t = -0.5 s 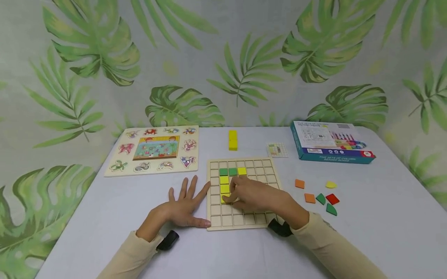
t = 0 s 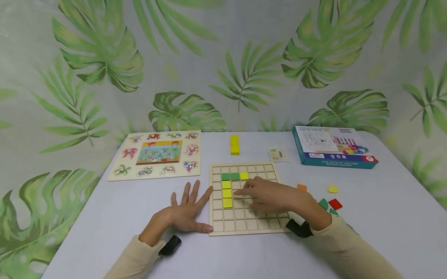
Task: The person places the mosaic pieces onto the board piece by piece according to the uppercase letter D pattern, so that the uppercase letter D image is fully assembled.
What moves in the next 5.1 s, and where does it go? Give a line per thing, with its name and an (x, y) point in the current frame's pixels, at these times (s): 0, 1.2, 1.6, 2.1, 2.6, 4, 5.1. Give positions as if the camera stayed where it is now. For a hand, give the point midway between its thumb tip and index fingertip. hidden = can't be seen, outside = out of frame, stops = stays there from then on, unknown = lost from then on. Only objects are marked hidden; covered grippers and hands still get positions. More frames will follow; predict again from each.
orange square tile: (302, 188) (302, 188) (302, 188) (300, 186) (300, 185) (279, 188) (232, 215)
right hand: (245, 200) (302, 189) (300, 190) (300, 188) (299, 187) (280, 190) (232, 215)

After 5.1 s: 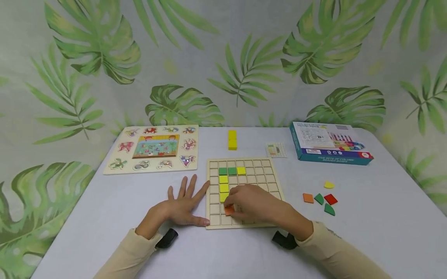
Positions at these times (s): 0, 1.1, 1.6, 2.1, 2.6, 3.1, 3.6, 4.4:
right hand: (229, 210) (232, 209) (236, 213) (239, 213) (274, 205) (298, 204) (305, 202) (307, 198)

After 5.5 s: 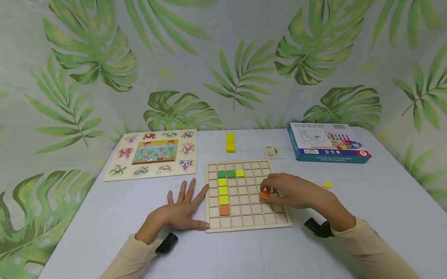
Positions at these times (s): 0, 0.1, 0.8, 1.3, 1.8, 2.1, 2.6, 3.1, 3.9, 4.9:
orange square tile: (265, 195) (261, 196) (238, 208) stops
right hand: (265, 197) (261, 198) (242, 208) (237, 210) (238, 211) (239, 212) (248, 211) (273, 199) (319, 178) (326, 185)

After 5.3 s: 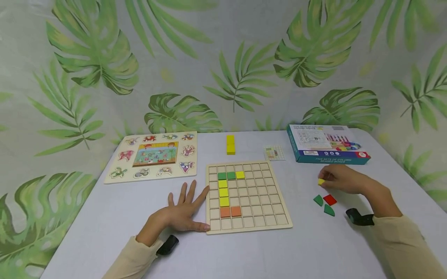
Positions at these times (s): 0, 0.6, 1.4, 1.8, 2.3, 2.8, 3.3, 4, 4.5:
yellow quarter-circle tile: (321, 181) (292, 181) (257, 191) (251, 201) (248, 204) (246, 207) stops
right hand: (321, 184) (293, 183) (258, 193) (252, 202) (249, 206) (248, 208) (253, 210) (255, 212) (276, 209)

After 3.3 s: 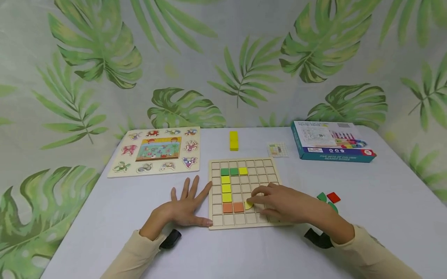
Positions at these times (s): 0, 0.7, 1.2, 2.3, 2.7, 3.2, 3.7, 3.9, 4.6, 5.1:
green quarter-circle tile: (322, 197) (322, 197) (322, 197) (322, 197) (322, 197) (324, 199) (312, 193) (300, 189) (268, 184) (260, 190)
right hand: (257, 207) (258, 209) (280, 206) (318, 201) (320, 204) (321, 203) (308, 197) (297, 193) (266, 189) (259, 195)

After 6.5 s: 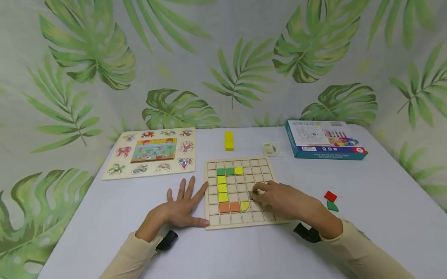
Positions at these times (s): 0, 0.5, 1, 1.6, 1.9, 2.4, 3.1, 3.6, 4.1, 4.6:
red square tile: (330, 196) (330, 196) (330, 196) (330, 196) (330, 196) (330, 196) (330, 196) (332, 197) (329, 191) (307, 183)
right hand: (259, 201) (260, 205) (261, 202) (267, 196) (293, 197) (325, 198) (331, 196) (331, 197) (326, 193) (306, 185)

